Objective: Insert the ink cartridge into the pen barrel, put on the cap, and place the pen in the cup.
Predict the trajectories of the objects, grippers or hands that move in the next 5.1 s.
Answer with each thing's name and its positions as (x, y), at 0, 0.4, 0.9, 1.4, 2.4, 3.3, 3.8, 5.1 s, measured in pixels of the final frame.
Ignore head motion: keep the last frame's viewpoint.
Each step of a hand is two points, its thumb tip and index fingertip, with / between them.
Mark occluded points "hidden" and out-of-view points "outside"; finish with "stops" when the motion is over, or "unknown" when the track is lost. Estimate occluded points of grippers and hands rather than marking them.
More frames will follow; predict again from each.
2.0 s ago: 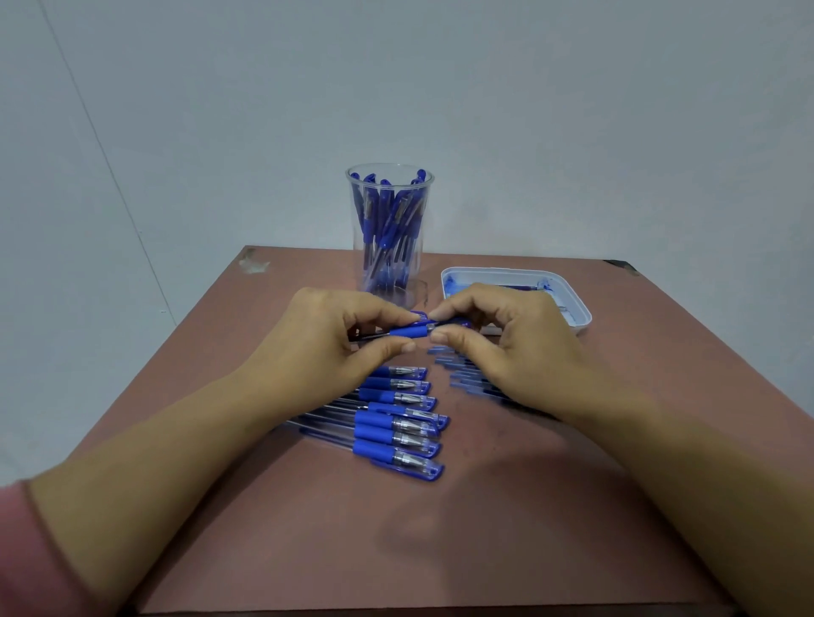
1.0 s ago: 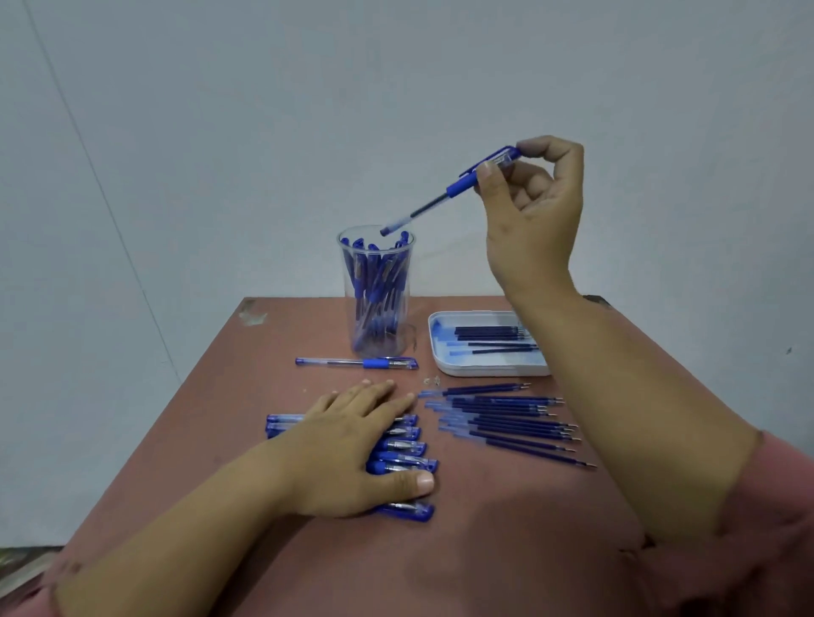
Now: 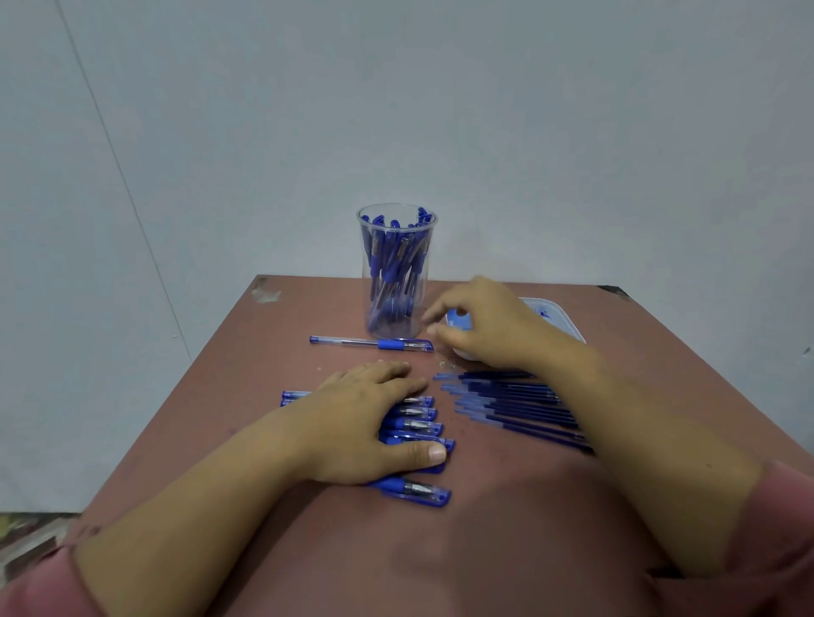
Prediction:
blue gel pen: (371, 343) (373, 340) (414, 368) (406, 369) (376, 359) (392, 373) (399, 371) (392, 373)
clear pen cap with blue clip: (417, 346) (417, 341) (461, 358) (447, 359) (479, 384) (479, 444) stops
silver pen tip cone: hidden hidden hidden hidden (422, 356) (445, 370) stops
left hand: (443, 450)/(434, 371) (441, 447)/(435, 371) (433, 377)/(439, 339) (442, 369)/(442, 350) (413, 369)/(411, 345) (414, 379)/(428, 352) stops
right hand: (427, 323)/(419, 318) (415, 338)/(410, 325) (464, 365)/(455, 351) (454, 369)/(453, 349) (485, 390)/(488, 382) (455, 370)/(447, 358) (449, 369)/(441, 372) (441, 373)/(439, 372)

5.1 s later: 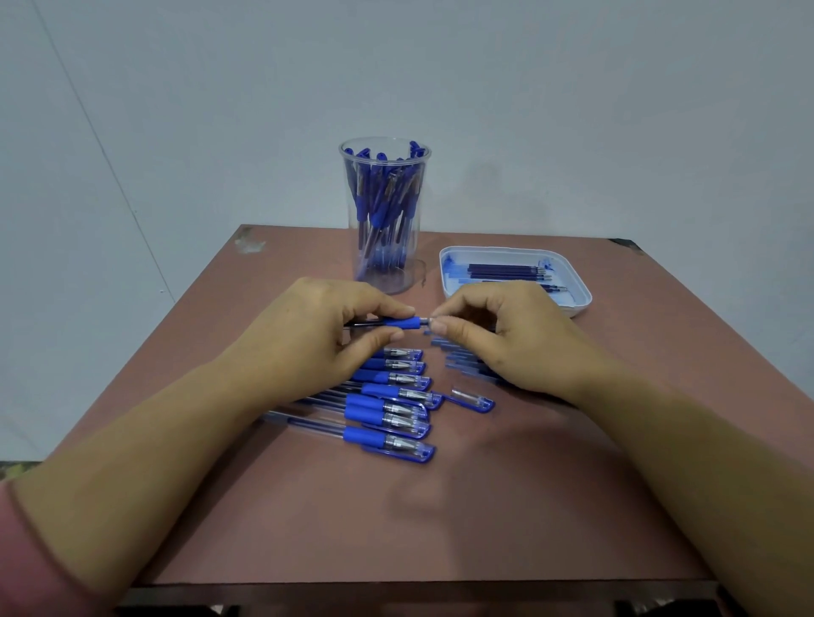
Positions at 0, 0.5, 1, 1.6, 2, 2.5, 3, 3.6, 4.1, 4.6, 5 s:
blue gel pen: (374, 323) (372, 321) (352, 303) (356, 311) (363, 316) (372, 320) (353, 304) (352, 309) (349, 304) stops
silver pen tip cone: (431, 322) (441, 317) (454, 334) (437, 371) stops
blue ink cartridge: hidden hidden (368, 303) (374, 311) (435, 316) (479, 320) (486, 330) (488, 328) (488, 328) (488, 328) hidden
blue ink cartridge: hidden hidden hidden hidden hidden hidden hidden (502, 283) (499, 281) (488, 273) (478, 296)
left hand: (403, 330)/(416, 305) (399, 326)/(410, 304) (371, 313)/(385, 290) (379, 320)/(395, 298) (390, 325)/(404, 302) (393, 333)/(412, 310) (376, 314)/(392, 294) (377, 319)/(391, 297) (374, 313)/(388, 292) stops
right hand: (430, 325)/(428, 323) (432, 331)/(431, 318) (451, 338)/(437, 333) (444, 323)/(437, 307) (458, 320)/(455, 309) (437, 330)/(425, 314) (481, 333)/(473, 331) (512, 275)/(501, 270) (509, 285)/(503, 285) (492, 280)/(480, 268) (474, 306)/(465, 292)

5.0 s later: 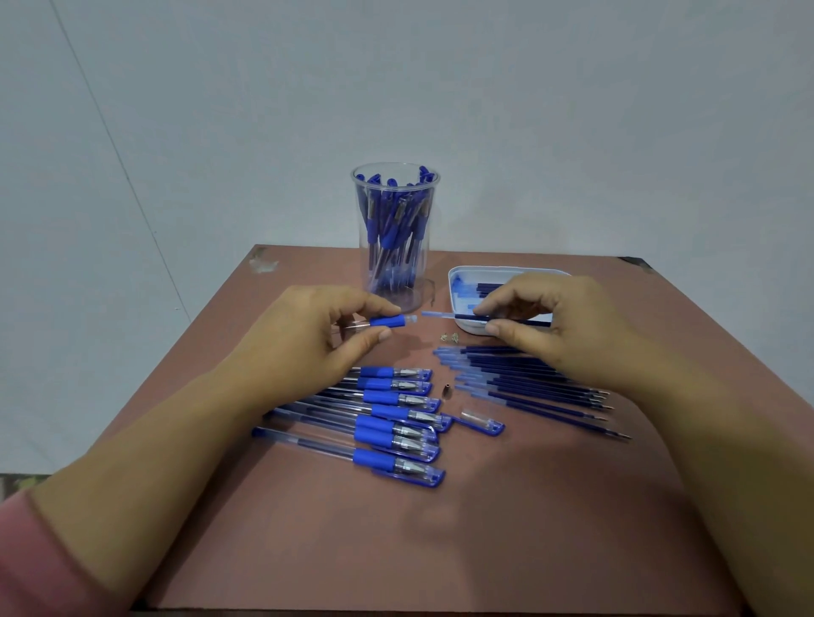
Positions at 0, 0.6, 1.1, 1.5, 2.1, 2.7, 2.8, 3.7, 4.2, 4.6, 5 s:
blue gel pen: (362, 323) (360, 324) (370, 333) (374, 333) (373, 334) (369, 332) (368, 333) (380, 337) stops
silver pen tip cone: (446, 392) (446, 392) (446, 392) (446, 392) (446, 392) (458, 338) (462, 331) (437, 334) stops
blue ink cartridge: (487, 318) (474, 325) (462, 329) (436, 330) (384, 333) (380, 332) (379, 332) hidden hidden hidden hidden
left hand: (388, 331)/(400, 310) (385, 331)/(399, 309) (399, 342)/(416, 318) (404, 341)/(418, 315) (404, 342)/(417, 317) (401, 339)/(417, 315) (403, 339)/(418, 315) (414, 343)/(426, 320) stops
right hand: (483, 328)/(474, 314) (470, 334)/(462, 326) (471, 342)/(472, 326) (467, 338)/(462, 322) (457, 352)/(452, 325) (456, 346)/(455, 336) (461, 341)/(459, 328) (439, 335)/(429, 333) (438, 336)/(435, 330) (437, 339)/(430, 329) (435, 355)/(435, 328)

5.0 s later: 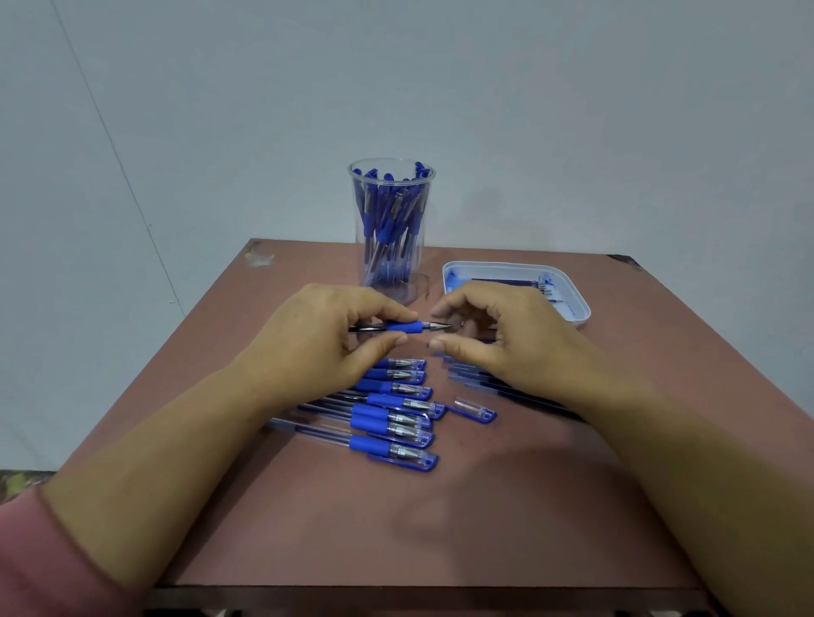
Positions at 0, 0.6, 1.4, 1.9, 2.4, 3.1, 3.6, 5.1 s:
blue gel pen: (375, 328) (366, 325) (398, 324) (466, 250) (450, 140) hidden hidden hidden
clear pen cap with blue clip: (472, 411) (474, 365) (451, 320) (525, 218) (498, 103) hidden hidden hidden
blue gel pen: (361, 363) (361, 363) (361, 363) (361, 363) (361, 363) (361, 363) (362, 355) (359, 327)
clear pen cap with blue clip: (408, 364) (408, 364) (408, 364) (408, 364) (408, 364) (408, 364) (415, 352) (460, 358)
left hand: (405, 334)/(420, 315) (398, 331)/(410, 313) (419, 334)/(428, 303) (425, 412)/(412, 342) (420, 400)/(413, 342) (417, 392)/(410, 341) (399, 371)/(398, 338) (398, 336)/(408, 308)
right hand: (429, 344)/(429, 319) (458, 377)/(466, 362) (433, 326)/(432, 315) (508, 226)/(538, 196) (483, 113)/(517, 82) (436, 319)/(428, 307) (412, 354)/(415, 348) (460, 364)/(450, 350)

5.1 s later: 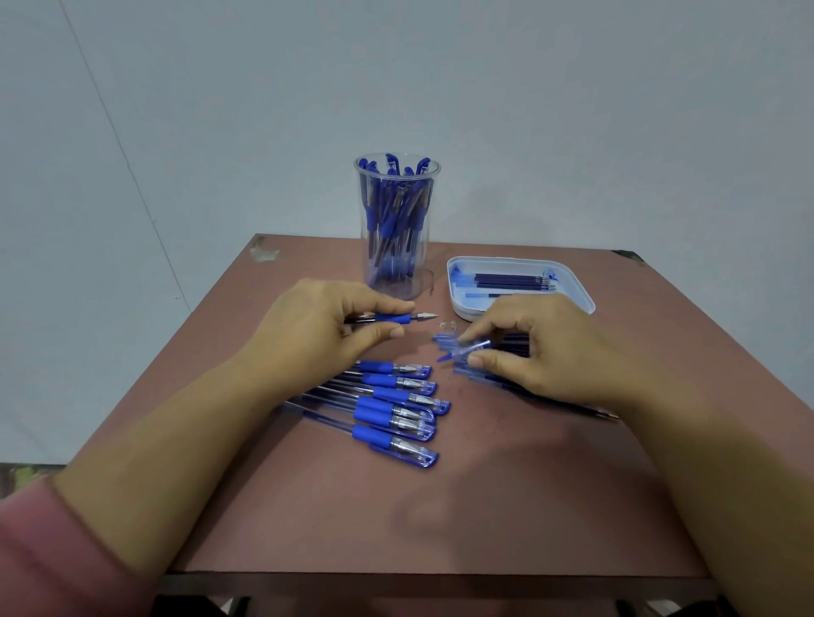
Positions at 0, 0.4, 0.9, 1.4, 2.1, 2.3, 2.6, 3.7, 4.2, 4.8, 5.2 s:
blue gel pen: (369, 318) (383, 324) (393, 332) (390, 327) (393, 326) (391, 327) (391, 327) (385, 323) (385, 326) (382, 322) (378, 317)
clear pen cap with blue clip: (466, 351) (473, 398) stops
silver pen tip cone: (425, 315) (439, 324) (444, 333) (444, 327) (441, 327) (444, 327) (443, 327) (443, 380) stops
blue ink cartridge: hidden hidden hidden hidden hidden hidden hidden (393, 324) (447, 327) (483, 326) (492, 337)
left hand: (404, 330)/(413, 302) (407, 332)/(420, 309) (421, 337)/(432, 317) (418, 328)/(431, 312) (422, 331)/(432, 312) (422, 331)/(430, 312) (422, 331)/(430, 312) (415, 330)/(425, 311) (416, 333)/(426, 313) (408, 329)/(418, 310) (405, 325)/(412, 309)
right hand: (465, 357)/(456, 344) (478, 410)/(484, 388) (443, 338)/(441, 336) (438, 339)/(438, 314) (438, 326)/(435, 320) (436, 334)/(436, 323) (443, 323)/(437, 329) (446, 331)/(444, 329) (469, 330)/(471, 328) (481, 330)/(472, 326) (496, 347)/(483, 342)

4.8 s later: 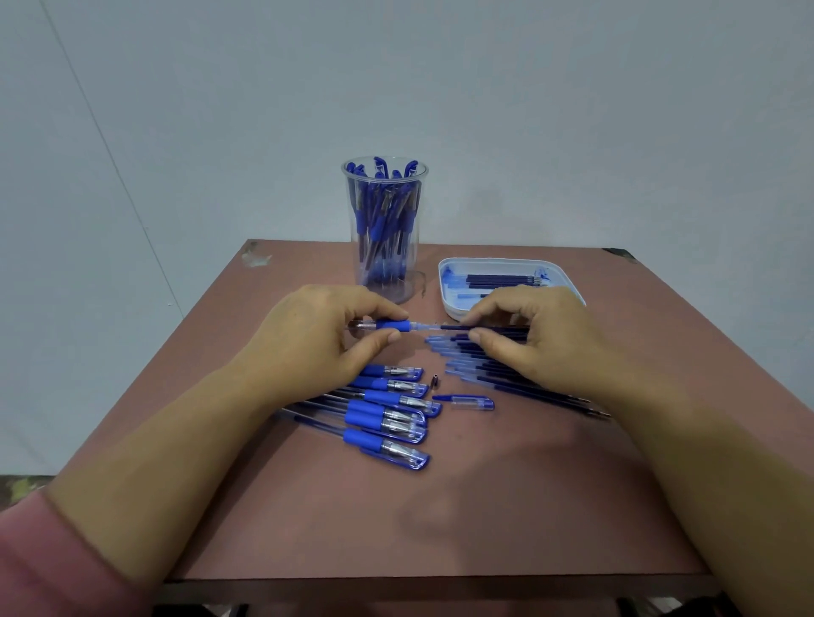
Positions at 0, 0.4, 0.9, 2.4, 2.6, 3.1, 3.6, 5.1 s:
blue gel pen: (370, 324) (366, 321) (365, 321) (365, 309) (363, 308) (372, 325) (371, 322) (367, 319)
silver pen tip cone: (434, 382) (434, 382) (434, 382) (434, 382) (434, 382) (434, 382) (434, 382) (445, 331)
blue ink cartridge: hidden (507, 295) (504, 295) (469, 316) (467, 318) (461, 324) (441, 320) (375, 319)
left hand: (398, 332)/(408, 312) (395, 328)/(402, 311) (393, 329)/(401, 313) (395, 310)/(400, 290) (390, 310)/(396, 289) (403, 330)/(412, 311) (402, 327)/(410, 310) (398, 323)/(407, 305)
right hand: (471, 331)/(461, 327) (487, 347)/(474, 343) (507, 293)/(492, 281) (461, 323)/(449, 309) (461, 325)/(446, 310) (439, 332)/(421, 307) (459, 328)/(457, 316) (444, 343)/(442, 338)

